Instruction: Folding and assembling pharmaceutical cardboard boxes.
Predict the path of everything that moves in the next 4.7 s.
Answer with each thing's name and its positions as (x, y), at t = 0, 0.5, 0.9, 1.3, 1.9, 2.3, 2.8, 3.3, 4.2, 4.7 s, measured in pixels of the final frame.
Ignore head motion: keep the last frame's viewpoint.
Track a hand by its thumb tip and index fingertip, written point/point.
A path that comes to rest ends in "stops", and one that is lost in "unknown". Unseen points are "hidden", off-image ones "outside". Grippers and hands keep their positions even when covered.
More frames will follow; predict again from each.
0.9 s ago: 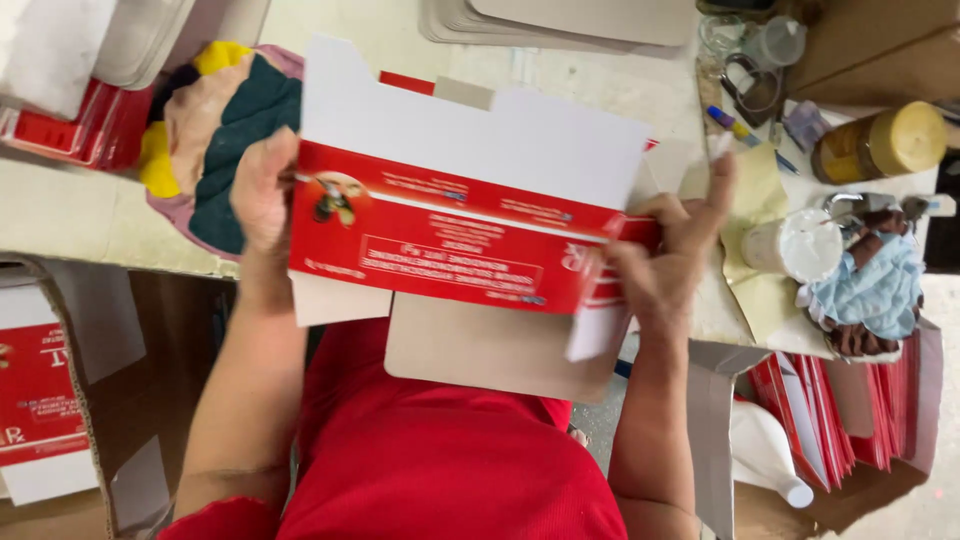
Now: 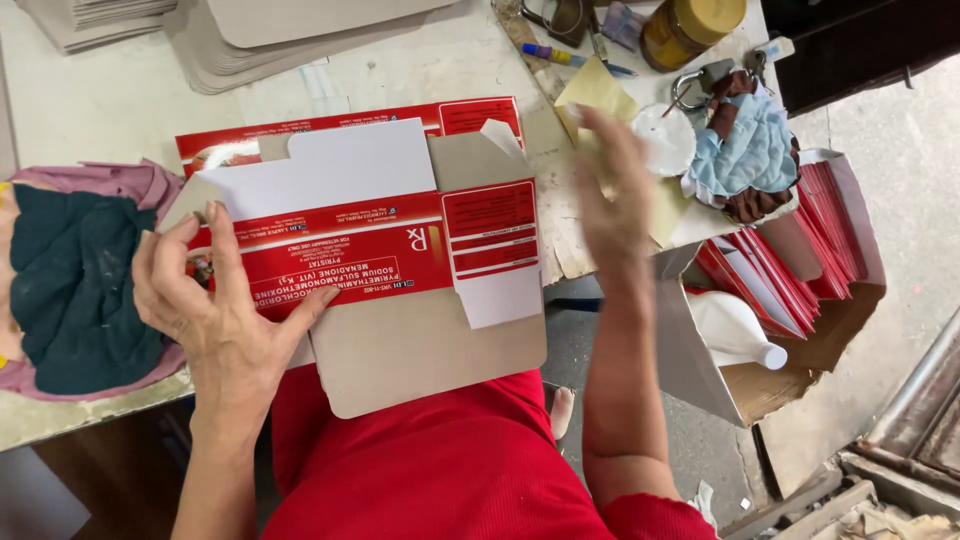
red and white printed carton: (382, 258) (378, 261) (374, 261) (353, 279) (335, 289) (336, 317) (374, 332) (394, 327) (350, 291) hidden
red and white printed carton: (322, 15) (322, 15) (322, 15) (322, 15) (322, 15) (322, 15) (322, 15) (322, 15) outside (291, 263)
left hand: (338, 297)/(219, 219) (335, 296)/(219, 218) (332, 299)/(214, 230) (324, 299)/(229, 278) (280, 291)/(221, 226) (291, 209)/(285, 168) (396, 339)/(376, 336) (391, 303)/(386, 294) (302, 229)/(278, 168) (262, 263)/(231, 229)
right hand: (572, 161)/(582, 113) (570, 156)/(559, 132) (536, 154)/(517, 136) (384, 183)/(335, 156) (430, 198)/(424, 143) (459, 213)/(535, 159) (385, 249)/(317, 63) (458, 252)/(394, 138) (317, 54)/outside (380, 340)/(334, 223)

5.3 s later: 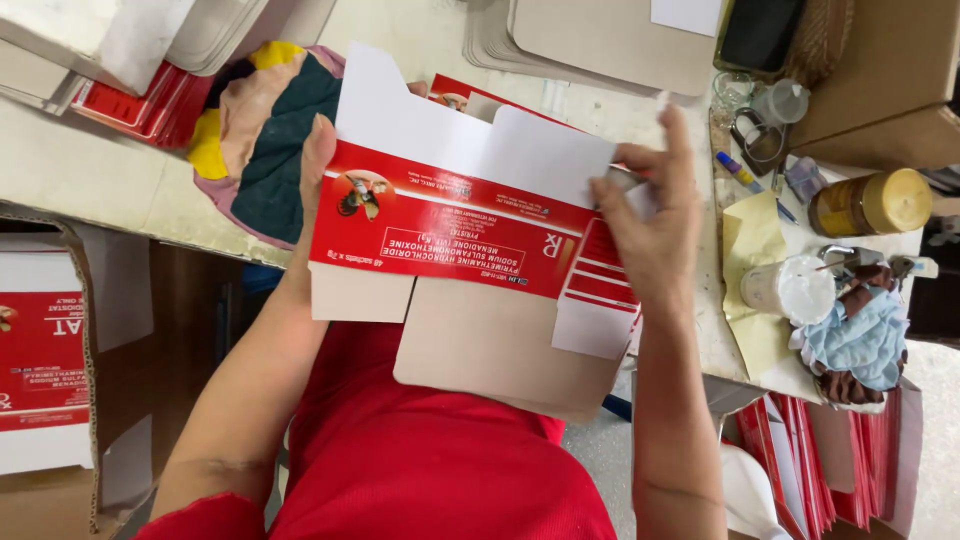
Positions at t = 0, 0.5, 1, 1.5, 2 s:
red and white printed carton: (473, 240) (551, 279) (484, 228) (576, 263) (526, 254)
left hand: (321, 113)/(413, 106) (457, 206)/(429, 218) (386, 166)/(378, 84) (461, 261)/(425, 158) (458, 265)/(424, 167)
right hand: (597, 191)/(679, 115) (684, 254)/(757, 191) (571, 243)/(673, 181) (617, 242)/(718, 186) (814, 331)/(804, 294)

